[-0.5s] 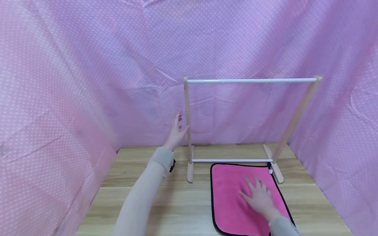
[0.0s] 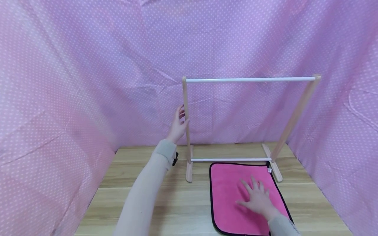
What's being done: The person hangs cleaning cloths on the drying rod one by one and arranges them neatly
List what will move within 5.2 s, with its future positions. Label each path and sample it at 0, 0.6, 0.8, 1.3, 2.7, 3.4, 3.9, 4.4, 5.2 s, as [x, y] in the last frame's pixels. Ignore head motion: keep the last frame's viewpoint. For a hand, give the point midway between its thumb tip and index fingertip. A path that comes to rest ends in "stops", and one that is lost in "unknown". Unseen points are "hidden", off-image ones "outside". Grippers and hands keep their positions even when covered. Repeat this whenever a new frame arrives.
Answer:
pink cloth with black trim: [245, 195] [245, 195] [245, 195] [246, 196] [239, 195] [235, 196] [235, 194] [234, 192] [228, 186]
right hand: [238, 193] [240, 196] [240, 199] [240, 206] [240, 203] [240, 203] [240, 200] [237, 194] [230, 187]

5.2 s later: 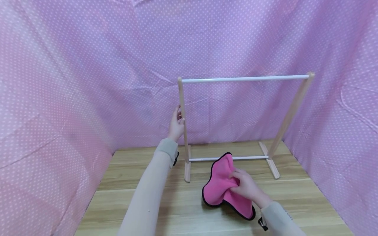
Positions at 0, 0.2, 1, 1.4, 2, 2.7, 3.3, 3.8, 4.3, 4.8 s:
pink cloth with black trim: [227, 185] [227, 181] [229, 160] [234, 147] [236, 127] [233, 106] [228, 84] [225, 79] [225, 83] [223, 90]
right hand: [230, 186] [230, 183] [235, 162] [241, 149] [243, 127] [239, 104] [234, 79] [228, 73] [231, 77] [229, 83]

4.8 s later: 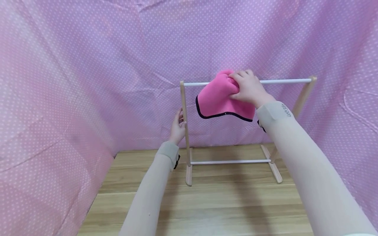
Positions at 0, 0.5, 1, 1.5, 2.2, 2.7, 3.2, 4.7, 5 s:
pink cloth with black trim: [224, 92] [222, 93] [225, 94] [227, 94] [224, 95] [227, 92] [232, 96] stops
left hand: [182, 115] [180, 111] [200, 92] [199, 82] [193, 84] [182, 79] [187, 83] [190, 79] [190, 83]
right hand: [229, 85] [228, 86] [231, 85] [251, 78] [253, 81] [270, 73] [275, 79] stops

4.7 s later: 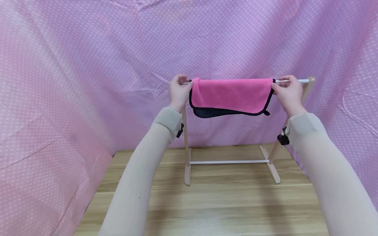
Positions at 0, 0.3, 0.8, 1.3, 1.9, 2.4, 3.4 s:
pink cloth with black trim: [232, 95] [232, 95] [243, 94] [241, 98] stops
left hand: [189, 79] [189, 83] [192, 83] [193, 97] [198, 104] [196, 101] [195, 120]
right hand: [275, 81] [274, 78] [294, 74] [288, 94] [285, 98] [280, 102] [276, 125]

